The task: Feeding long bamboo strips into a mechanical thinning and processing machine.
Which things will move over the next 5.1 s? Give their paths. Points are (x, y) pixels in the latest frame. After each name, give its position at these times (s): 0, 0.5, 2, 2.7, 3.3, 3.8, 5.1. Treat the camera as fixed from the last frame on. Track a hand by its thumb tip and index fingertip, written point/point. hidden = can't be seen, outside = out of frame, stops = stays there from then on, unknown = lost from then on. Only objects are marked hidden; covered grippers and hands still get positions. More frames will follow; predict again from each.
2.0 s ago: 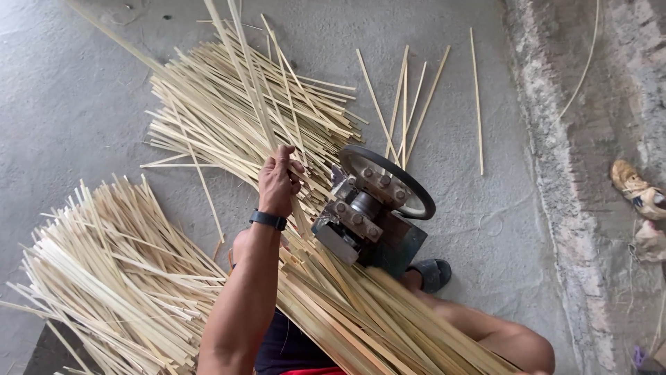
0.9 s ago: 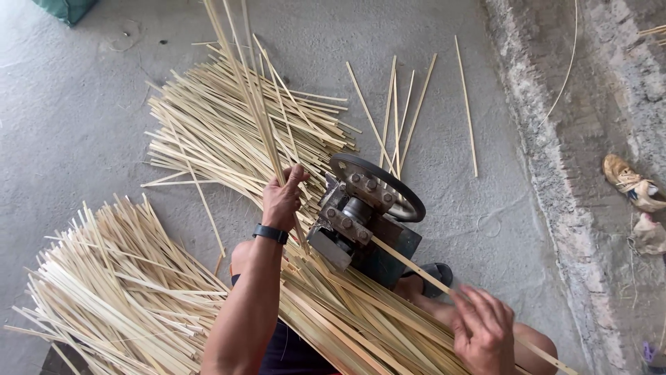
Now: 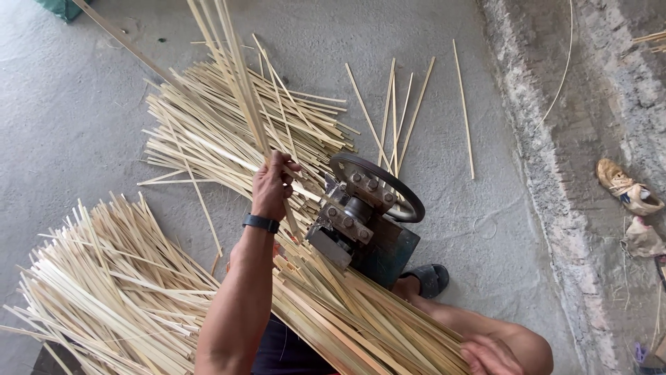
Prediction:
bunch of thin split bamboo strips: (255, 117) (249, 130) (263, 130) (272, 130) (231, 115) (252, 129) (247, 133)
long flat bamboo strip: hidden hidden (440, 316) (442, 317) (466, 303) (456, 293) hidden
left hand: (274, 153)/(287, 160) (273, 164)/(280, 172) (287, 169)/(293, 176) (295, 169)/(300, 178) (259, 152)/(273, 159) (279, 165)/(283, 173) (269, 160)/(278, 166)
right hand: (470, 346)/(473, 343) (449, 307)/(447, 291) (436, 317)/(440, 305) (437, 314)/(440, 311) (450, 291)/(453, 287) (417, 310)/(416, 298) (444, 291)/(444, 286)

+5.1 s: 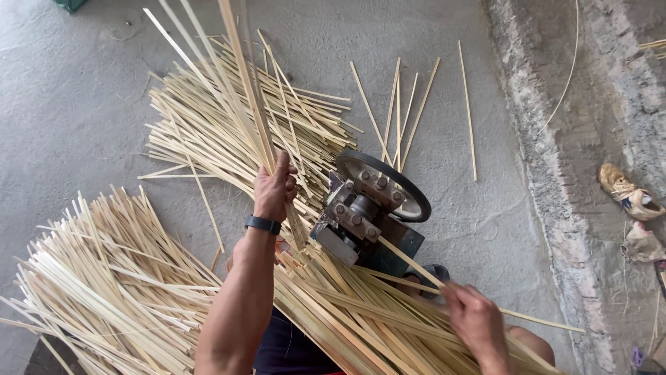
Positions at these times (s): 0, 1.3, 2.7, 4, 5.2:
bunch of thin split bamboo strips: (258, 125) (242, 120) (266, 122) (271, 122) (271, 118)
left hand: (279, 153)/(286, 159) (268, 146)/(272, 156) (292, 157)/(292, 160) (297, 159)/(300, 163) (297, 154)/(301, 163)
right hand: (447, 291)/(446, 286) (455, 304)/(457, 293) (415, 292)/(415, 278) (427, 313)/(431, 304) (429, 318)/(430, 314)

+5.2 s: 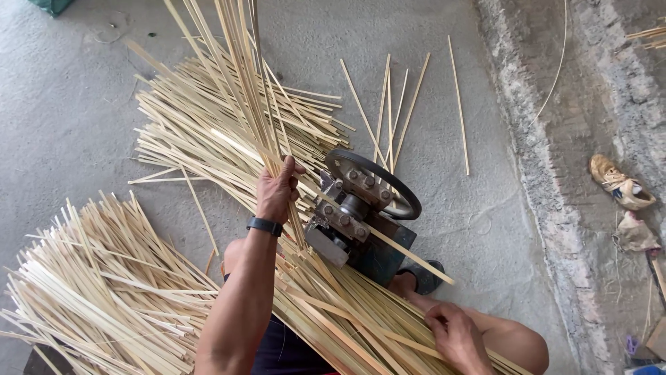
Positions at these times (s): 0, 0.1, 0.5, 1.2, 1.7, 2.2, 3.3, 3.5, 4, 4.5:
bunch of thin split bamboo strips: (260, 123) (261, 123) (260, 122) (240, 125) (257, 124) (244, 119) (256, 121) (237, 117) (248, 123) (245, 118)
long flat bamboo strip: hidden hidden hidden (479, 316) (436, 284) (190, 98) hidden hidden hidden hidden
long flat bamboo strip: hidden hidden hidden (406, 340) (425, 344) (474, 326) (198, 100) hidden hidden hidden
long flat bamboo strip: hidden hidden hidden hidden hidden hidden (448, 334) (476, 314) (416, 256) (199, 103)
long flat bamboo strip: hidden hidden hidden hidden hidden hidden hidden hidden (457, 315) (482, 313)
left hand: (288, 158)/(293, 168) (289, 159)/(293, 167) (285, 157)/(287, 165) (272, 156)/(274, 160) (289, 164)/(292, 168) (275, 156)/(279, 161) (285, 157)/(288, 164) (266, 145)/(272, 155) (281, 161)/(283, 163) (276, 152)/(278, 160)
right hand: (428, 318)/(429, 315) (430, 317)/(436, 303) (430, 346)/(437, 335) (501, 329)/(502, 325) (429, 348)/(428, 335) (507, 353)/(506, 345) (481, 351)/(477, 340) (489, 330)/(485, 312) (412, 298)/(414, 285) (493, 329)/(494, 319)

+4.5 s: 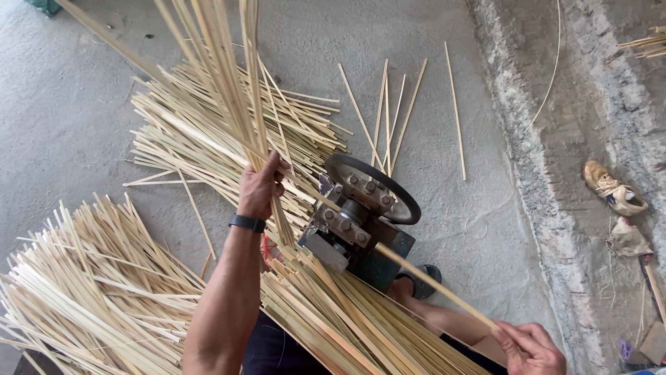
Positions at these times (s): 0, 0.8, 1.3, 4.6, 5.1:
bunch of thin split bamboo strips: (245, 120) (263, 127) (242, 117) hidden hidden
large bundle of yellowish bamboo strips: (349, 325) (349, 325) (349, 325) (335, 314) (352, 337)
long flat bamboo strip: (479, 317) (319, 204) (187, 98) hidden hidden
left hand: (275, 155)/(277, 163) (290, 164)/(292, 168) (268, 148)/(270, 153) (330, 373)/(325, 355) unknown
right hand: (490, 333)/(491, 323) (420, 340)/(420, 332) (475, 322)/(477, 318) unknown

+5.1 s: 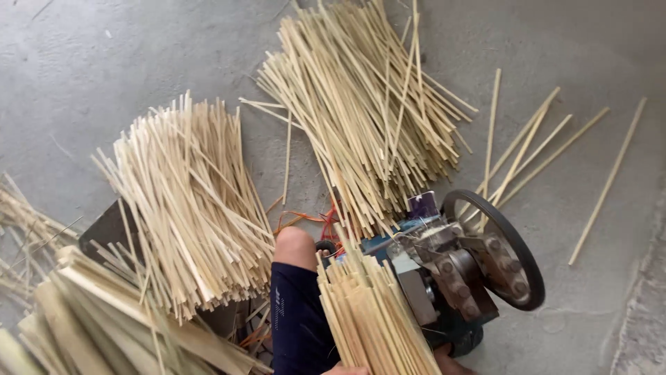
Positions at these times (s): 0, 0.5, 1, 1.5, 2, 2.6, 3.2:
large bundle of yellowish bamboo strips: (395, 332) (398, 361) outside (413, 357) stops
small bunch of thin split bamboo strips: hidden hidden hidden hidden hidden (423, 138) (398, 92)
long flat bamboo strip: hidden hidden hidden hidden outside (445, 186) hidden

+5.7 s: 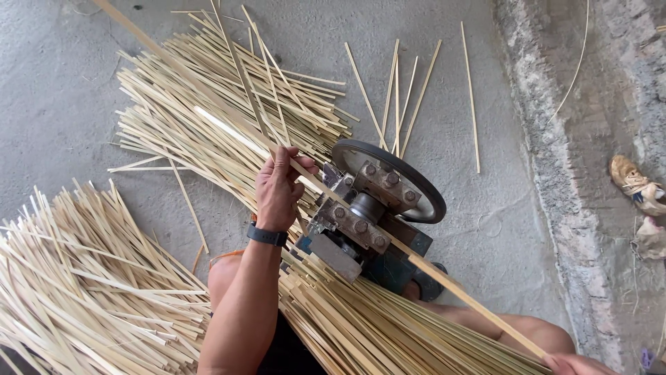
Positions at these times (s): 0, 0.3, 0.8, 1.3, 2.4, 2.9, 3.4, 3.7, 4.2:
small bunch of thin split bamboo strips: (255, 109) (247, 116) (251, 120) (263, 118) (254, 118) (222, 116) (244, 125) (260, 128) (263, 125)
long flat bamboo strip: (473, 304) (474, 314) (401, 244) (222, 103) hidden hidden hidden hidden hidden
long flat bamboo strip: hidden hidden hidden (487, 319) (228, 113) hidden hidden hidden hidden
long flat bamboo strip: hidden hidden hidden hidden hidden (493, 318) (450, 288) (442, 280) (399, 250)
left hand: (277, 150)/(296, 153) (259, 146)/(282, 150) (270, 145)/(284, 151) (273, 144)/(294, 150) (270, 144)/(285, 150) (236, 142)/(262, 145) (276, 147)/(282, 151) (285, 149)/(293, 154) (288, 151)/(294, 156)
right hand: (573, 365)/(575, 363) (489, 320)/(490, 319) (426, 350)/(432, 332) (500, 334)/(500, 322) unknown

